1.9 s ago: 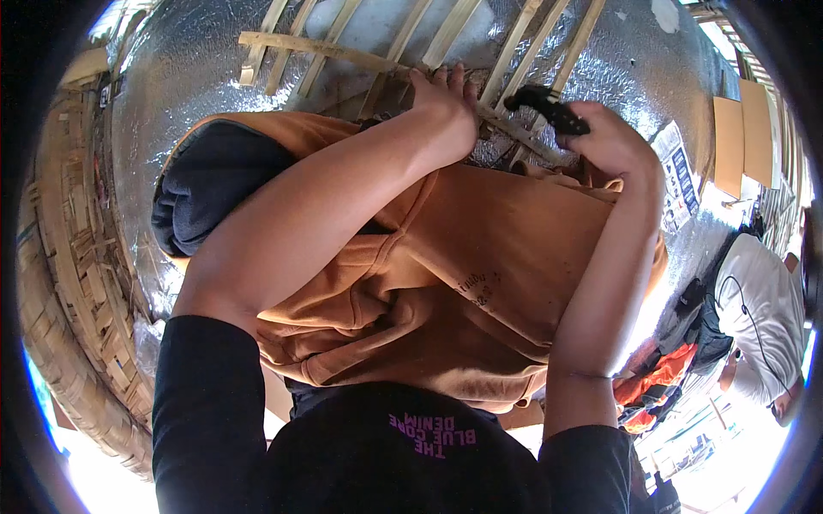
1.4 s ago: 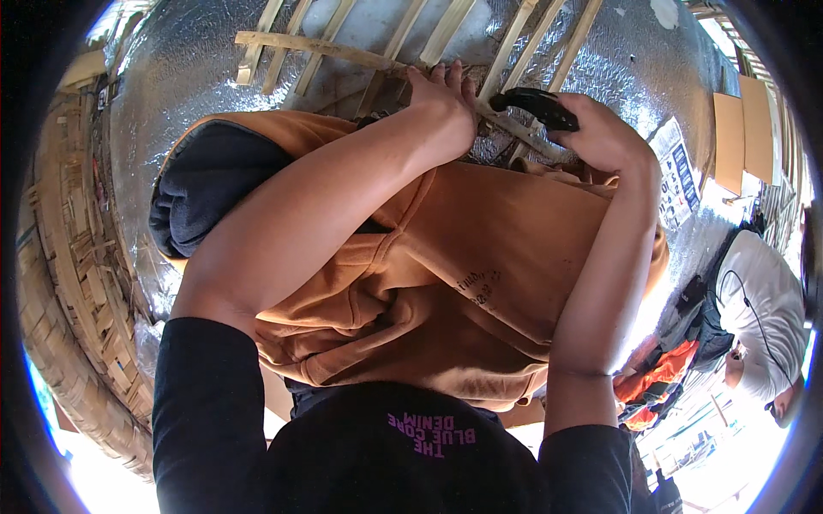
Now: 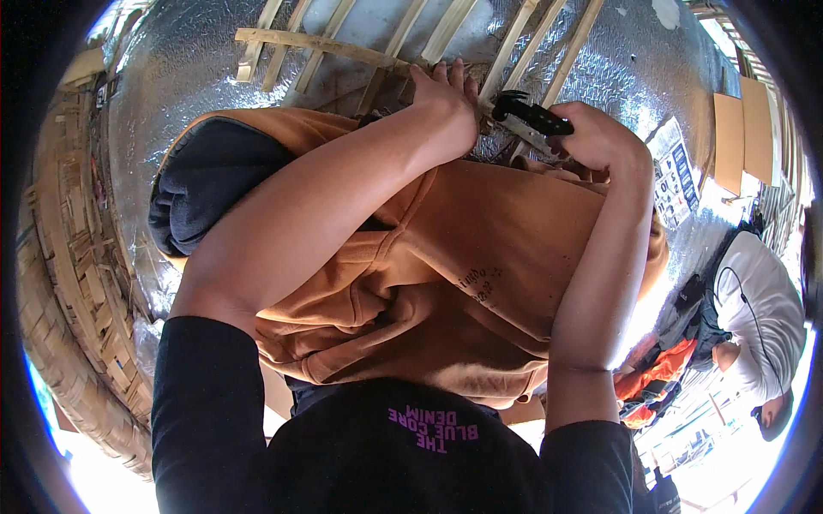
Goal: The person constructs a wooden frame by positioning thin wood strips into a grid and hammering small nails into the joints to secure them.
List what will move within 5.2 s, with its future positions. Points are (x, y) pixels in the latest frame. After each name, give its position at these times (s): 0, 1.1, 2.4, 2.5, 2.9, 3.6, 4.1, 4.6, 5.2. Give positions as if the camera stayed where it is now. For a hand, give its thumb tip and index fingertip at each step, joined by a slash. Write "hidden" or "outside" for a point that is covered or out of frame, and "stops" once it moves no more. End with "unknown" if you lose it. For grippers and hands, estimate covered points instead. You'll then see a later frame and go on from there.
small black claw hammer: (541, 120) (547, 122) (559, 126) (549, 115) (542, 118) (566, 136) (563, 134) (556, 120) (545, 82)
right hand: (563, 140)/(553, 127) (557, 143)/(554, 119) (577, 145)/(555, 120) (572, 138)/(541, 110) (572, 144)/(541, 119) (589, 149)/(563, 130) (583, 147)/(560, 126) (574, 137)/(559, 115) (544, 98)/(551, 88)

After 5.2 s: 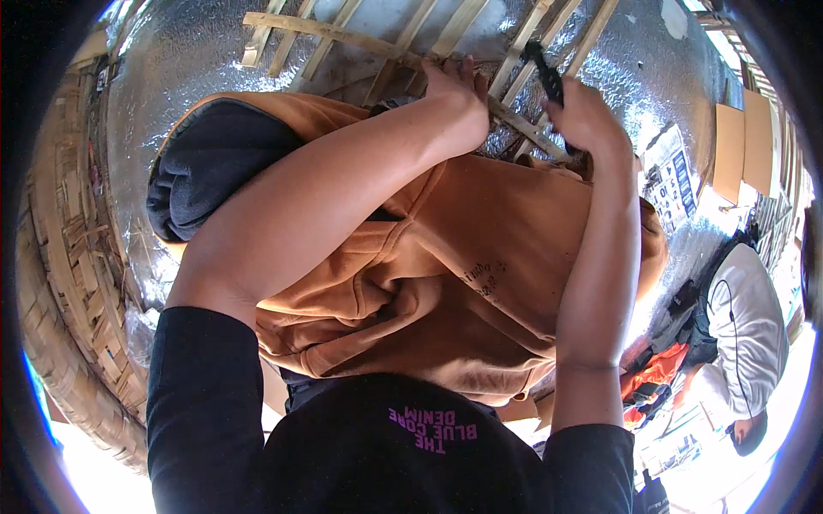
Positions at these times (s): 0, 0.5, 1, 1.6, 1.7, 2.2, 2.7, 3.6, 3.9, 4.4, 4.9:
small black claw hammer: (552, 84) (566, 92) (566, 104) (555, 127) (566, 123) (554, 126) (552, 127) (521, 103) (533, 105) (521, 115) (540, 116)
right hand: (550, 99)/(557, 89) (568, 111)/(571, 102) (571, 132)/(565, 112) (572, 147)/(560, 121) (580, 149)/(570, 130) (578, 152)/(564, 142) (583, 142)/(568, 127) (550, 124)/(538, 111) (558, 125)/(540, 106) (552, 126)/(540, 113) (560, 130)/(549, 112)

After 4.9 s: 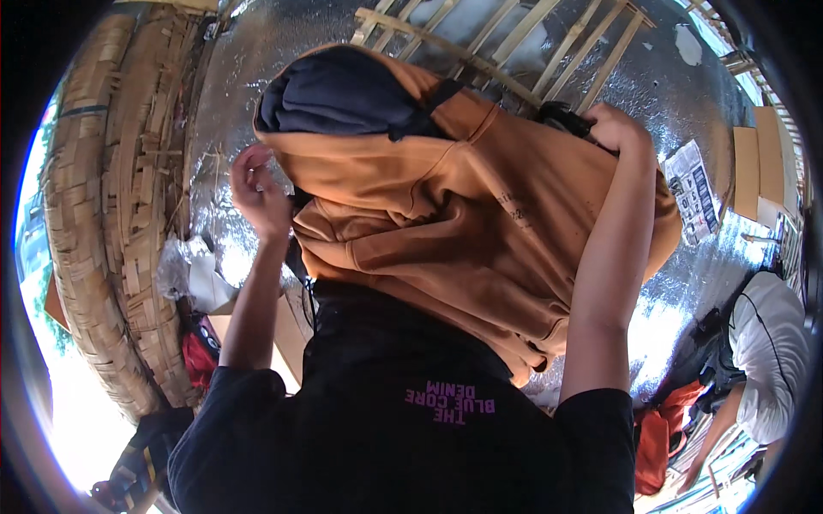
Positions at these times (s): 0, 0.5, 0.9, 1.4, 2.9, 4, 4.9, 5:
small black claw hammer: (574, 123) (580, 127) (581, 127) (589, 113) (610, 57) (525, 82) (525, 81) (522, 88)
left hand: (264, 161)/(263, 152) (317, 256)/(280, 254) (310, 254)/(281, 249) (234, 198)/(239, 207) (471, 29)/(444, 2) (484, 31)/outside (475, 28)/outside (474, 27)/outside
right hand: (590, 134)/(581, 122) (595, 141)/(585, 124) (590, 138)/(586, 126) (593, 128)/(590, 116) (601, 60)/(608, 71) (533, 91)/(537, 82) (513, 96)/(524, 97) (516, 100)/(529, 100)

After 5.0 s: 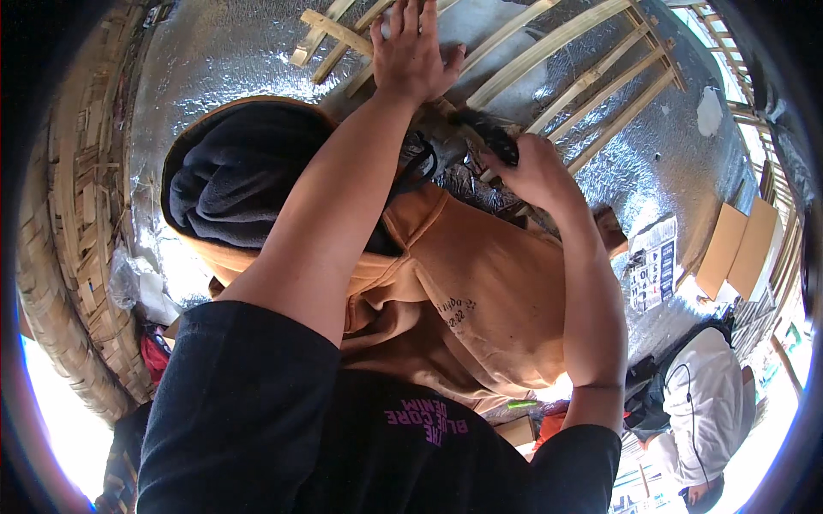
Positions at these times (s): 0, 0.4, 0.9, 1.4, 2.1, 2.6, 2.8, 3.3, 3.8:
small black claw hammer: (496, 139) (503, 149) (507, 132) (507, 151) (503, 158) (513, 124) (500, 147) (496, 133) (515, 137)
right hand: (484, 157)/(501, 153) (489, 165)/(501, 155) (482, 168)/(492, 154) (502, 169)/(519, 158) (500, 172)/(514, 160) (492, 155)/(502, 156) (492, 166)/(506, 156) (488, 161)/(499, 155) (501, 159)/(518, 153)

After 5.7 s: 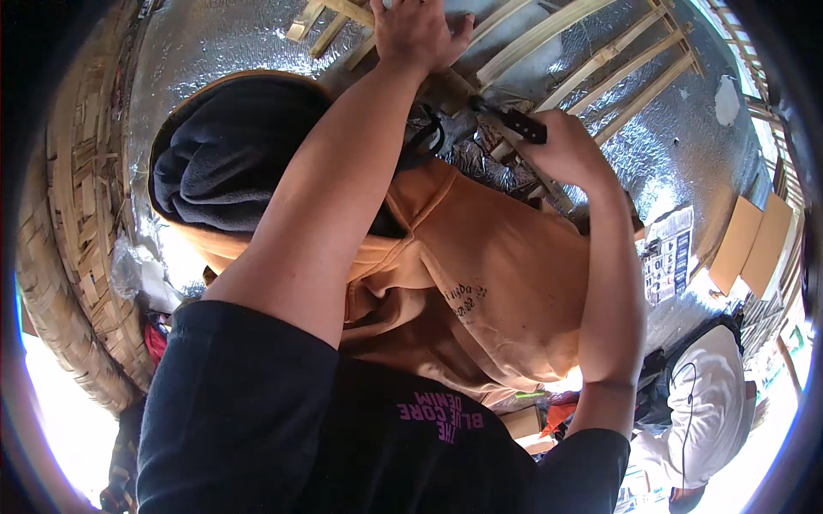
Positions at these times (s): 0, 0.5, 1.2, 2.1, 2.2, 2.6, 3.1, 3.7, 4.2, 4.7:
small black claw hammer: (518, 122) (511, 104) (513, 117) (497, 109) (497, 107) (506, 104) (506, 106) (511, 106) hidden outside
right hand: (511, 146)/(531, 132) (495, 134)/(512, 132) (496, 135)/(509, 121) (498, 130)/(514, 125) (497, 130)/(517, 128) (498, 123)/(515, 115) (501, 128)/(512, 115) (514, 129)/(526, 113) outside outside/(641, 0)

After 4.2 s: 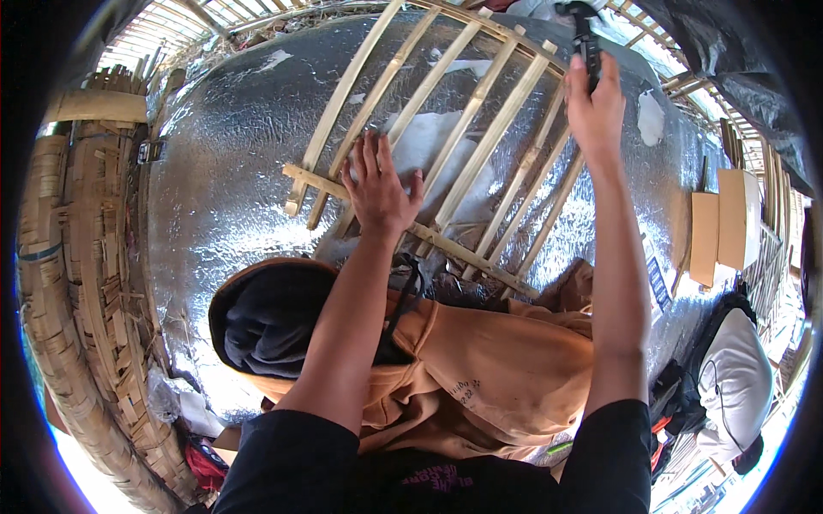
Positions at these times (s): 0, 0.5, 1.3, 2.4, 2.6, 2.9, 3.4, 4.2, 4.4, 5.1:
small black claw hammer: (586, 49) (536, 71) (597, 208) (481, 217) (473, 227) (477, 227) (525, 225) (532, 248) (525, 253) (533, 255)
right hand: (563, 66)/(579, 62) (531, 71)/(548, 77) (597, 197)/(588, 196) (489, 235)/(493, 212) (486, 244)/(489, 223) (491, 246)/(492, 225) (516, 245)/(523, 228) (532, 273)/(536, 255) stops

